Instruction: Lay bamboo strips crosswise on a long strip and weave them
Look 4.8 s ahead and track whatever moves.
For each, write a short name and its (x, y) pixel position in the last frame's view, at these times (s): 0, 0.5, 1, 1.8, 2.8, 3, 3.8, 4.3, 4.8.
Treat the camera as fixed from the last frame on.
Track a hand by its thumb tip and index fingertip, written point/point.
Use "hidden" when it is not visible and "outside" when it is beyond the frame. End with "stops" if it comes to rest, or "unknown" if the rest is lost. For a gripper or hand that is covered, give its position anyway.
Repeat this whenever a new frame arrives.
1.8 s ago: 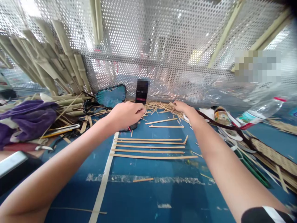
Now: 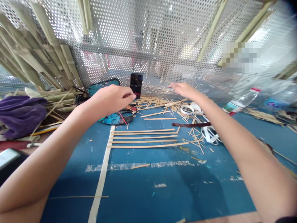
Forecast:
flat bamboo strip with greenish tip: (155, 85) (158, 122) (155, 154) (148, 151) (149, 151) (149, 151) (148, 151) stops
wide flat bamboo strip: hidden hidden hidden hidden hidden hidden (175, 104) (180, 87) (196, 79)
left hand: (135, 96)/(131, 100) (149, 119)/(138, 131) (107, 147)/(98, 157) (112, 150)/(100, 155) (112, 151)/(100, 156) (111, 151)/(100, 156) stops
right hand: (171, 84)/(167, 89) (171, 124)/(167, 125) (157, 152)/(161, 160) (147, 147)/(154, 157) (164, 151)/(158, 152) (163, 154)/(158, 155) (175, 105)/(174, 104) (180, 88)/(179, 88) unknown

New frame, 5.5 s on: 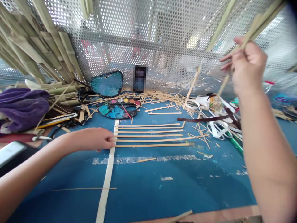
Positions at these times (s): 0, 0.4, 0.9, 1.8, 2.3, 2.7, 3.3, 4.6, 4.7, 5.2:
wide flat bamboo strip: (239, 53) (181, 140) (160, 156) (152, 153) stops
short flat bamboo strip: (160, 108) (160, 108) (160, 108) (160, 108) (160, 108) (160, 108) (160, 108) (162, 144) (163, 143) (166, 76)
left hand: (116, 145)/(106, 148) (117, 145)/(105, 150) (111, 152)/(105, 156) (115, 152)/(104, 156) (115, 152)/(104, 156) (113, 153)/(102, 157) (116, 148)/(107, 153) (139, 119)/(137, 123) (143, 116)/(138, 121) (155, 73)/(151, 74)
right hand: (234, 54)/(229, 43) (169, 144)/(155, 139) (137, 157)/(132, 157) (145, 156)/(139, 155) (154, 146)/(149, 148) unknown

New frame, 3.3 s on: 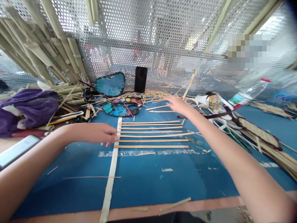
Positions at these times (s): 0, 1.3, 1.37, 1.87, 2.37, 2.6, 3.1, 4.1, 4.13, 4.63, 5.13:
short flat bamboo strip: (159, 107) (161, 135) (162, 134) (162, 76) (157, 101) (159, 104) (160, 109) stops
long flat bamboo strip: hidden hidden hidden hidden hidden (210, 89) (213, 83) (222, 67) (222, 66) (169, 75) (158, 106)
white ribbon strap: (219, 113) (219, 113) (219, 113) (219, 113) (219, 113) (219, 113) (219, 113) (244, 95) (245, 94) (218, 102) (215, 116)
left hand: (120, 141)/(112, 146) (141, 113)/(139, 118) (144, 110)/(140, 116) (155, 73)/(151, 74) (148, 99)/(146, 101) (150, 102)/(149, 104) (152, 105)/(151, 106) (154, 90)/(152, 90) (155, 91)/(154, 89) (155, 74)/(150, 71) (124, 92)/(125, 99)
right hand: (170, 103)/(167, 101) (164, 142)/(165, 144) (165, 141)/(165, 143) (206, 99)/(203, 99) (206, 102)/(205, 104) (218, 97)/(213, 95) unknown

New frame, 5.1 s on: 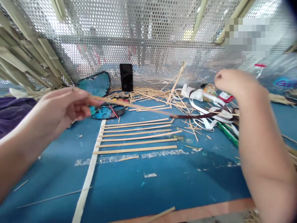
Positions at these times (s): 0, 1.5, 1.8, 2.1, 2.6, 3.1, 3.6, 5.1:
wide flat bamboo strip: (136, 150) (145, 159) (144, 159) (144, 158) (144, 157) (141, 158) stops
left hand: (89, 94)/(91, 102) (95, 159)/(89, 165) (95, 160)/(88, 165) (94, 161)/(87, 167) (90, 175)/(100, 174) (102, 124)/(105, 124) (106, 125)/(105, 126) (106, 124)/(104, 124)
right hand: (218, 77)/(214, 80) (141, 156)/(148, 163) (139, 157)/(145, 156) (155, 159)/(154, 162) (155, 159)/(154, 165) (156, 119)/(155, 120) (154, 121)/(156, 123) (151, 120)/(158, 125)

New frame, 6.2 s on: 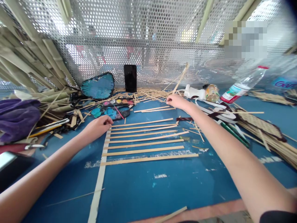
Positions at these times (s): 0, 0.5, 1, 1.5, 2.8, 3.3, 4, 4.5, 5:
long thick bamboo strip: (162, 100) (152, 101) (155, 121) (162, 158) (166, 156) (158, 158) (165, 156) (164, 156) (162, 158)
left hand: (111, 126)/(112, 125) (112, 69)/(116, 74) (117, 69)/(110, 82) (149, 110)/(140, 114) (150, 109)/(146, 113) (147, 112)/(143, 114) (147, 109)/(144, 113) (146, 108)/(144, 109) (140, 107)/(138, 106)
right hand: (167, 103)/(166, 104) (159, 108)/(160, 106) (157, 124)/(162, 126) (143, 109)/(148, 114) (147, 102)/(154, 110) (147, 103)/(154, 111) (147, 99)/(152, 108) (145, 101)/(151, 107) (140, 103)/(148, 107)

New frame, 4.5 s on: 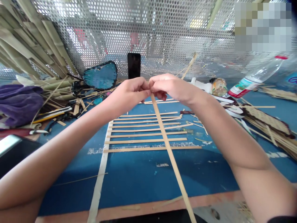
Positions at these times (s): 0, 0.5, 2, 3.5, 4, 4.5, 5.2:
long thick bamboo strip: (168, 144) (165, 146) (156, 141) (142, 95) (120, 69) (120, 79) (175, 91)
thin split bamboo sliver: hidden hidden hidden hidden (153, 95) (197, 63) (215, 56)
left hand: (150, 95)/(148, 96) (144, 95)/(142, 93) (147, 91)/(138, 95) (141, 83)/(138, 89) unknown
right hand: (149, 88)/(156, 94) (144, 90)/(153, 94) (146, 87)/(150, 90) (143, 87)/(147, 93) (155, 80)/(161, 82) (207, 53)/(205, 52) (222, 36)/(228, 13)

